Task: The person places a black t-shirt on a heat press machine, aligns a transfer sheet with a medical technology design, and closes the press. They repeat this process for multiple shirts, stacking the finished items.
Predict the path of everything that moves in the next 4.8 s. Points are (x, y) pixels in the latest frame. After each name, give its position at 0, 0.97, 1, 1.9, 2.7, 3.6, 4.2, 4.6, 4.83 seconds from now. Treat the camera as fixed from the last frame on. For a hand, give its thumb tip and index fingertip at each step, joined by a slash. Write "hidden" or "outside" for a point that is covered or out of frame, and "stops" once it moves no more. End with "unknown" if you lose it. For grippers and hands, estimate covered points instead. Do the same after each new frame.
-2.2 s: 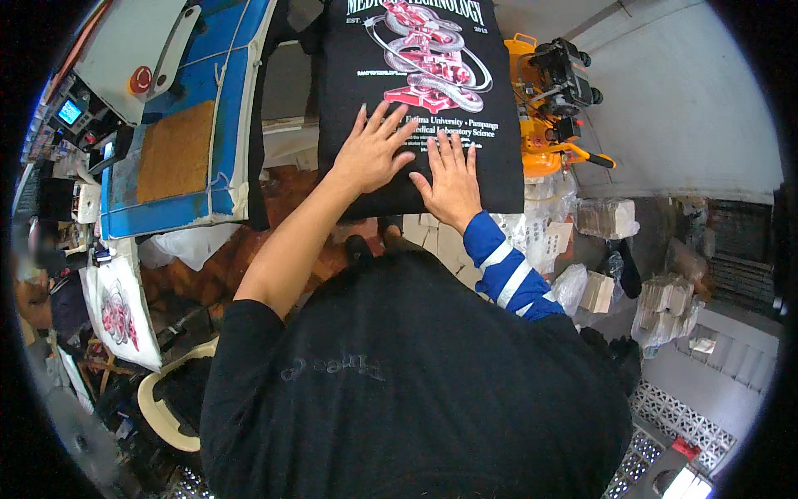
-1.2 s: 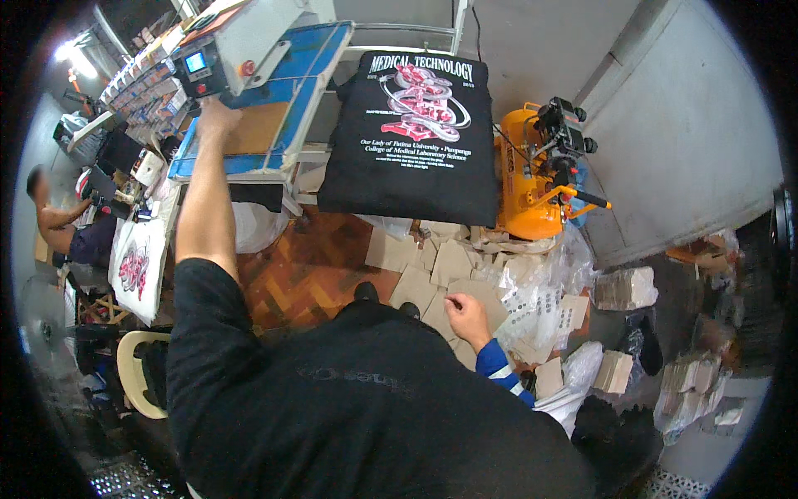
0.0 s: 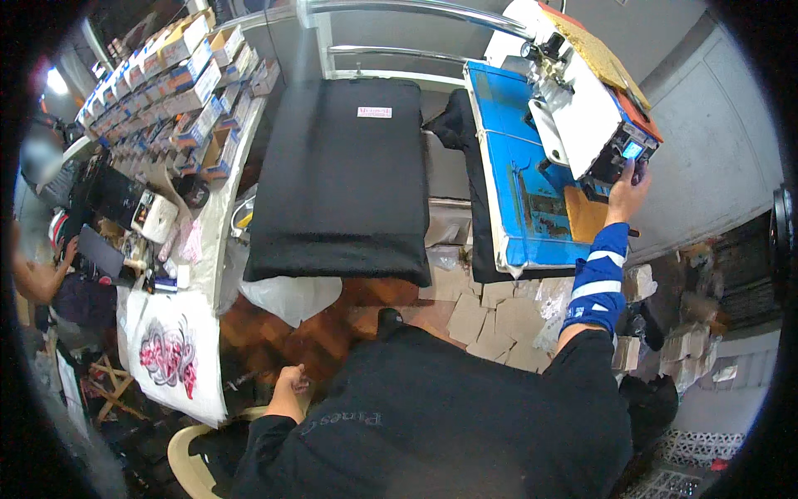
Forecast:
black t-shirt with small pink chest logo: (343, 181) (348, 197) (346, 194) (510, 337) (331, 311) (346, 176) (346, 184) stops
left hand: (299, 361)/(302, 368) (265, 112)/(279, 124) (266, 106)/(275, 118) (411, 264)/(415, 249) (212, 295)/(216, 286) (278, 85)/(271, 85) (283, 208)/(282, 208) (277, 264)/(278, 272) (270, 265)/(268, 274)
right hand: (630, 157)/(640, 162) (388, 202)/(394, 194) (379, 190)/(385, 185) (688, 368)/(686, 344) (487, 311)/(486, 305) (445, 94)/(451, 89) (457, 201)/(462, 193) (438, 204)/(440, 193) (416, 181)/(419, 172)

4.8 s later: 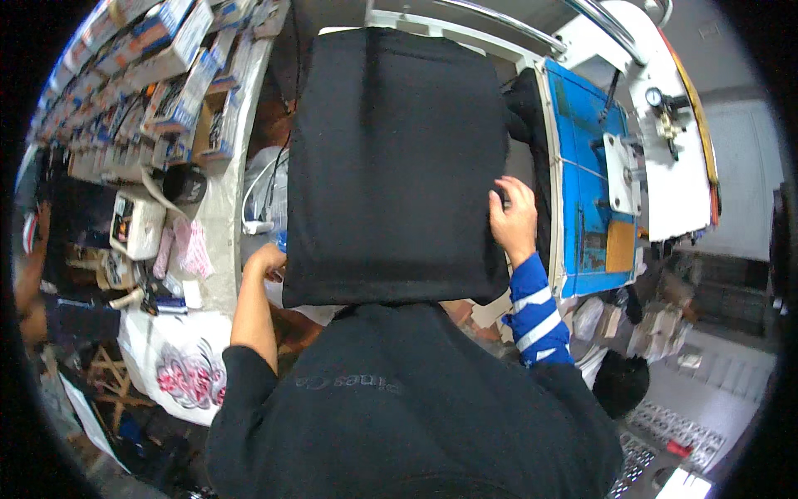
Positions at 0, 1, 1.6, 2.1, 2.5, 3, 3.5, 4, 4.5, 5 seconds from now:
left hand: (291, 256)/(288, 264) (379, 139)/(388, 122) (249, 132)/(242, 104) (300, 149)/(299, 121) (320, 142)/(320, 117) (304, 149)/(303, 124) (308, 150)/(306, 125) (310, 148)/(309, 124) (309, 150)/(310, 126) (306, 156)/(307, 134)
right hand: (495, 194)/(499, 183) (513, 182)/(517, 172) (484, 140)/(485, 129) (518, 133)/(525, 125) (467, 121)/(469, 108) (482, 128)/(484, 110) (507, 123)/(509, 116) (464, 125)/(459, 109) (463, 135)/(482, 114) (486, 126)/(500, 112)

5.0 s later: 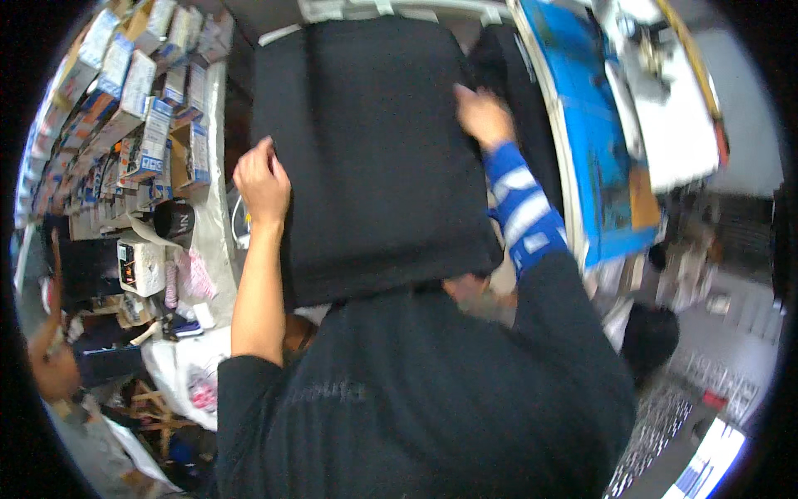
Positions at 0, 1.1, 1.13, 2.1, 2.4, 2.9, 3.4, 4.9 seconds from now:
black t-shirt with small pink chest logo: (372, 156) (372, 156) (372, 156) (368, 163) (373, 169) (368, 174) (366, 165) (362, 140)
left hand: (273, 165)/(267, 145) (262, 159)/(253, 140) (259, 158)/(249, 139) (263, 235)/(271, 233) (252, 253)/(257, 237) (250, 247)/(262, 240) (263, 243)/(274, 253) (234, 60)/(229, 64)
right hand: (447, 93)/(462, 74) (498, 124)/(500, 112) (503, 142)/(503, 131) (497, 208)/(490, 210) (505, 212)/(498, 209) (501, 215)/(494, 212) (504, 214)/(492, 216) (451, 20)/(460, 21)

